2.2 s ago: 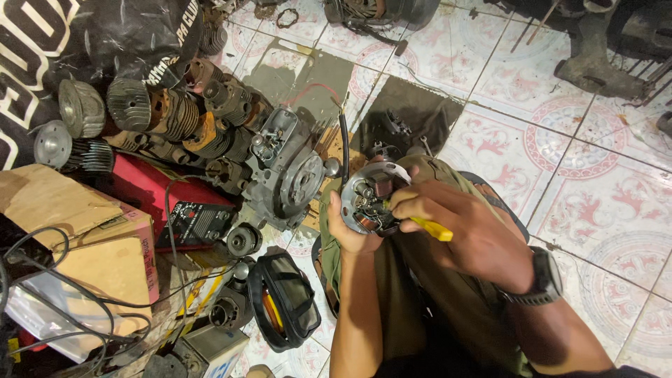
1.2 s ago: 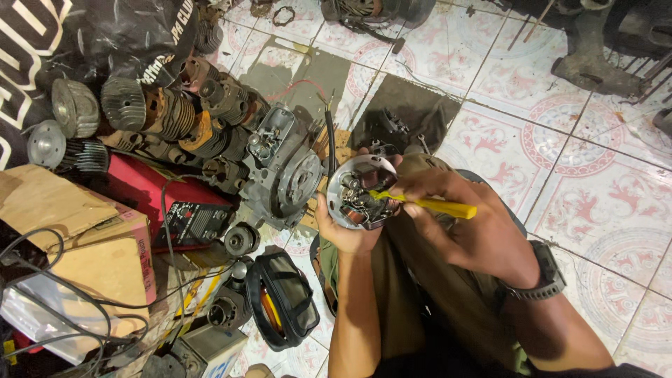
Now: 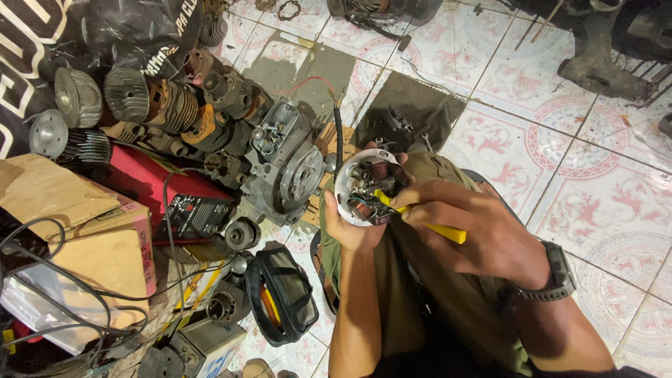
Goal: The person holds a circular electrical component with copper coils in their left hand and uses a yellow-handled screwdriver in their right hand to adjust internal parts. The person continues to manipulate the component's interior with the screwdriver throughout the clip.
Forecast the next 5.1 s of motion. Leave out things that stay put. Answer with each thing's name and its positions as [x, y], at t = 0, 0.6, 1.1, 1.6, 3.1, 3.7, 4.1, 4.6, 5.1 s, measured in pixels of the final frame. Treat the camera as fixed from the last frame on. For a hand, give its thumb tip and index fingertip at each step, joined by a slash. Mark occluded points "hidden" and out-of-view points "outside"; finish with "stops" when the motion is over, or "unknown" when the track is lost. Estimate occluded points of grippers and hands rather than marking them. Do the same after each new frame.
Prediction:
yellow-handled tool: [420, 218] [425, 211] [428, 211] [431, 205] [437, 226] [437, 225] [436, 224] [432, 232] [434, 221]
right hand: [420, 228]/[411, 220] [424, 223]/[417, 210] [424, 221]/[419, 211] [422, 217]/[418, 199] [430, 234]/[429, 225] [428, 234]/[425, 215] [427, 233]/[425, 218] [422, 230]/[416, 223] [423, 223]/[418, 214]

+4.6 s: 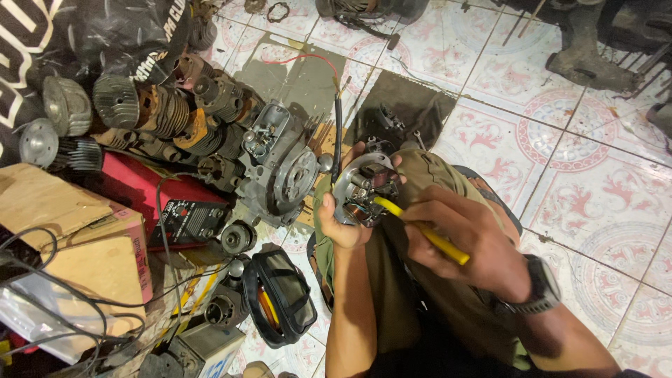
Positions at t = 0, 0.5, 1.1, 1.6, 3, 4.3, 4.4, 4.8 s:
yellow-handled tool: [420, 229] [422, 218] [416, 217] [413, 223] [419, 223] [405, 213] [406, 211] [415, 211]
left hand: [329, 196]/[364, 146] [328, 193]/[365, 145] [322, 190]/[362, 145] [321, 191]/[356, 142] [322, 192]/[354, 142] stops
right hand: [410, 227]/[405, 220] [411, 220]/[407, 211] [405, 223]/[398, 206] [399, 235]/[401, 224] [408, 232]/[409, 227] [395, 218]/[394, 207] [394, 216]/[396, 204] [402, 213]/[406, 205]

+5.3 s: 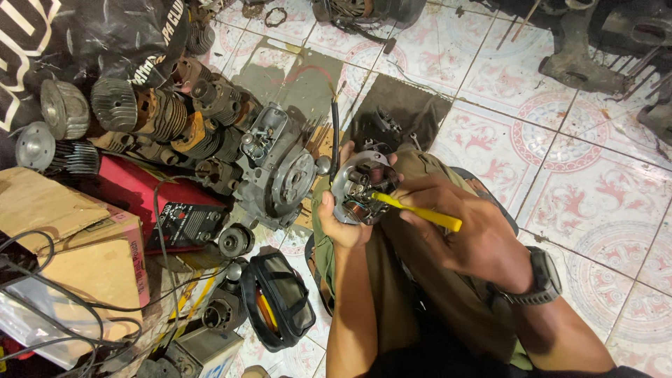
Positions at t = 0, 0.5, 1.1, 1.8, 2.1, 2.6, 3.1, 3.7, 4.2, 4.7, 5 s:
round stator plate with copper coils: [364, 188] [365, 189] [367, 188] [364, 188] [365, 190] [363, 188] [363, 188] [364, 188] [364, 187] [352, 185] [351, 185]
yellow-handled tool: [416, 211] [416, 213] [422, 208] [415, 215] [418, 209] [409, 216] [414, 212] [417, 209] [416, 212] [447, 192] [420, 194]
left hand: [323, 194]/[347, 144] [328, 195]/[350, 146] [329, 195]/[351, 145] [325, 194]/[348, 145] [325, 194]/[348, 145] [325, 194]/[348, 145] [325, 193]/[349, 145] [326, 193]/[347, 146] [325, 192]/[346, 144] [314, 184]/[350, 144] [307, 184]/[347, 145]
right hand: [402, 214]/[407, 210] [398, 218]/[404, 209] [402, 213]/[399, 206] [397, 216]/[402, 208] [403, 213]/[405, 205] [398, 216]/[400, 209] [402, 216]/[401, 211] [406, 210]/[405, 206] [399, 215]/[401, 208] [448, 201]/[455, 188] [427, 204]/[425, 184]

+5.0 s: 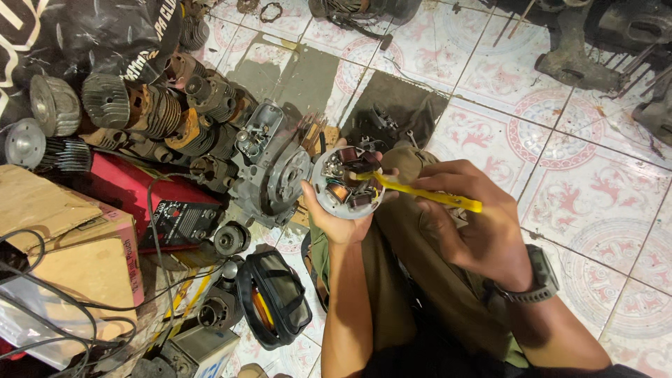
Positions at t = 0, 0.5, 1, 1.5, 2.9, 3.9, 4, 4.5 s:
yellow-handled tool: [418, 192] [407, 179] [384, 188] [384, 194] [386, 199] stops
left hand: [303, 182]/[344, 142] [301, 178]/[347, 148] [302, 177]/[345, 150] [303, 176]/[355, 144] stops
right hand: [424, 202]/[422, 182] [408, 191]/[405, 169] [389, 203]/[380, 182] [390, 211]/[381, 192] [390, 209]/[379, 194] [394, 215]/[385, 199] stops

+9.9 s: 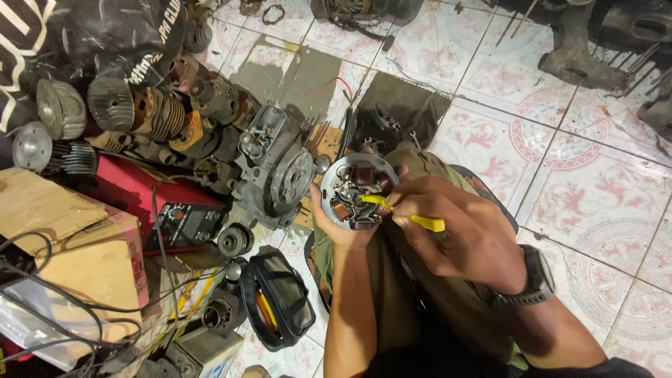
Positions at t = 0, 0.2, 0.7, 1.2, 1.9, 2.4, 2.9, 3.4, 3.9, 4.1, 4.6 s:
left hand: [315, 187]/[352, 155] [315, 189]/[357, 158] [317, 189]/[353, 156] [317, 191]/[353, 156] [315, 192]/[367, 160] [315, 193]/[366, 160] [317, 194]/[367, 161] [315, 192]/[363, 160] stops

